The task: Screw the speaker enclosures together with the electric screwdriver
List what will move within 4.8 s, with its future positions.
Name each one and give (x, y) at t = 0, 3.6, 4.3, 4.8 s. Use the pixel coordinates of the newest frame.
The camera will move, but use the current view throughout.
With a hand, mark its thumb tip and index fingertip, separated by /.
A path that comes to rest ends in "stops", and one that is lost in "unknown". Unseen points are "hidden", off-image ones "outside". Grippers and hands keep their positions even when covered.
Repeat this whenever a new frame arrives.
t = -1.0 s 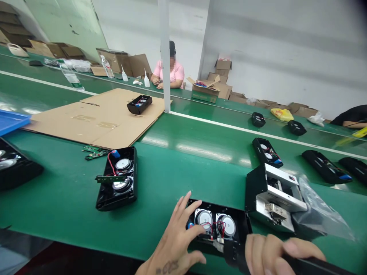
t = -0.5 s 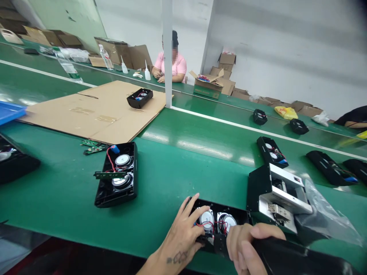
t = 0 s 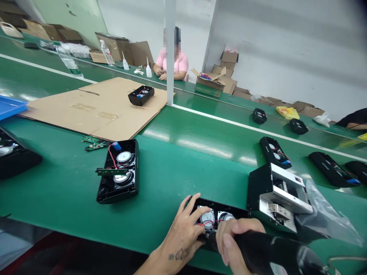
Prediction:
black electric screwdriver: (270, 254) (306, 212) stops
black speaker enclosure: (219, 225) (233, 140) stops
black speaker enclosure: (119, 171) (211, 223) (213, 224) (215, 227)
left hand: (201, 236)/(203, 236) (200, 234)/(199, 224) (199, 210)/(205, 212) (186, 244)/(194, 233)
right hand: (229, 232)/(234, 235) (226, 226)/(227, 227) (218, 238)/(210, 240) (207, 245)/(206, 243)

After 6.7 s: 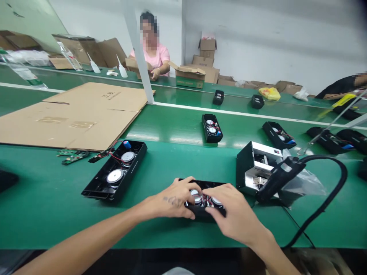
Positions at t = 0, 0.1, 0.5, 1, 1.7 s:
black electric screwdriver: (279, 177) (279, 177) (284, 184) (339, 184) (335, 230)
black speaker enclosure: (204, 199) (208, 202) (206, 208) (208, 203) (211, 204)
left hand: (193, 220)/(190, 215) (192, 223)/(189, 218) (194, 227)/(189, 220) (198, 222)/(193, 218) (200, 225)/(194, 219)
right hand: (210, 207)/(203, 198) (236, 196)/(234, 189) (262, 179)/(271, 179) (296, 168)/(308, 174) (281, 214)/(287, 195)

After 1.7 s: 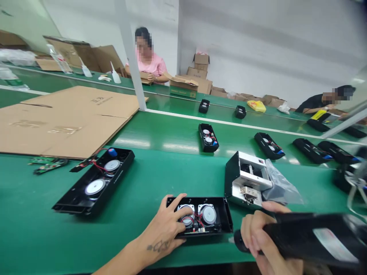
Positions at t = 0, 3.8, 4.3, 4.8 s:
black electric screwdriver: (301, 238) hidden (219, 239) (290, 222)

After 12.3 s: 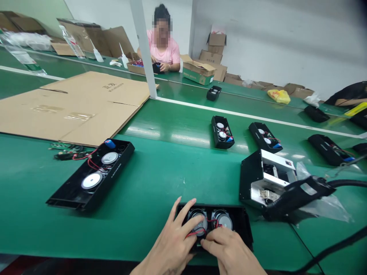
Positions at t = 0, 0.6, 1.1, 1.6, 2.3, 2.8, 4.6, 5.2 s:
black electric screwdriver: (295, 199) (295, 199) (295, 199) (295, 199) (303, 207) (339, 199) (291, 271) outside
black speaker enclosure: (212, 227) (205, 206) (206, 209) (208, 207) (209, 220) (212, 216) stops
left hand: (196, 243)/(193, 242) (201, 223)/(190, 211) (202, 228)/(194, 216) (202, 227)/(195, 219) (196, 243)/(191, 233) (202, 240)/(197, 234) (202, 243)/(201, 235) (201, 242)/(200, 234)
right hand: (216, 245)/(199, 246) (209, 220)/(204, 210) (205, 224)/(206, 215) (206, 224)/(204, 218) (281, 197)/(289, 197) (295, 185)/(298, 194) (231, 255)/(239, 241) (251, 261)/(257, 253)

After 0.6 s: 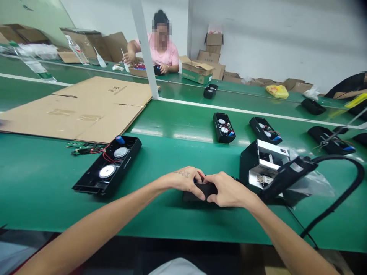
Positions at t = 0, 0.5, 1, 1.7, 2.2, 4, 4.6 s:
black electric screwdriver: (287, 177) (287, 177) (287, 177) (294, 186) (323, 174) (273, 219) (284, 224)
black speaker enclosure: (208, 189) (208, 191) (210, 190) (212, 203) (214, 199) stops
left hand: (204, 203)/(194, 194) (205, 205)/(197, 198) (205, 206)/(198, 199) (201, 222)/(196, 214) (205, 220)/(201, 214) stops
right hand: (211, 201)/(207, 193) (208, 204)/(208, 196) (208, 204)/(206, 199) (274, 177)/(282, 178) (284, 164)/(288, 173) (227, 210)/(233, 201) (241, 210)/(246, 205)

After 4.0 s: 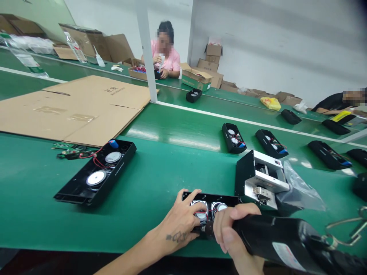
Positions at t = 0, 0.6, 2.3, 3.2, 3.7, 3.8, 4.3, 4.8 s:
black electric screwdriver: (272, 239) (284, 247) (291, 252) (341, 232) (332, 259) (330, 258) (305, 253) (272, 251)
left hand: (200, 237)/(200, 229) (200, 236)/(198, 229) (197, 236)/(196, 229) (213, 244)/(211, 227) (214, 235)/(212, 228) (214, 235)/(212, 228) (215, 235)/(211, 229) (216, 237)/(210, 233)
right hand: (226, 229)/(232, 219) (241, 230)/(246, 225) (264, 227)/(269, 228) (309, 220)/(307, 212) (296, 245)/(290, 235) (290, 242)/(286, 232) (266, 239)/(269, 235) (251, 247)/(255, 246)

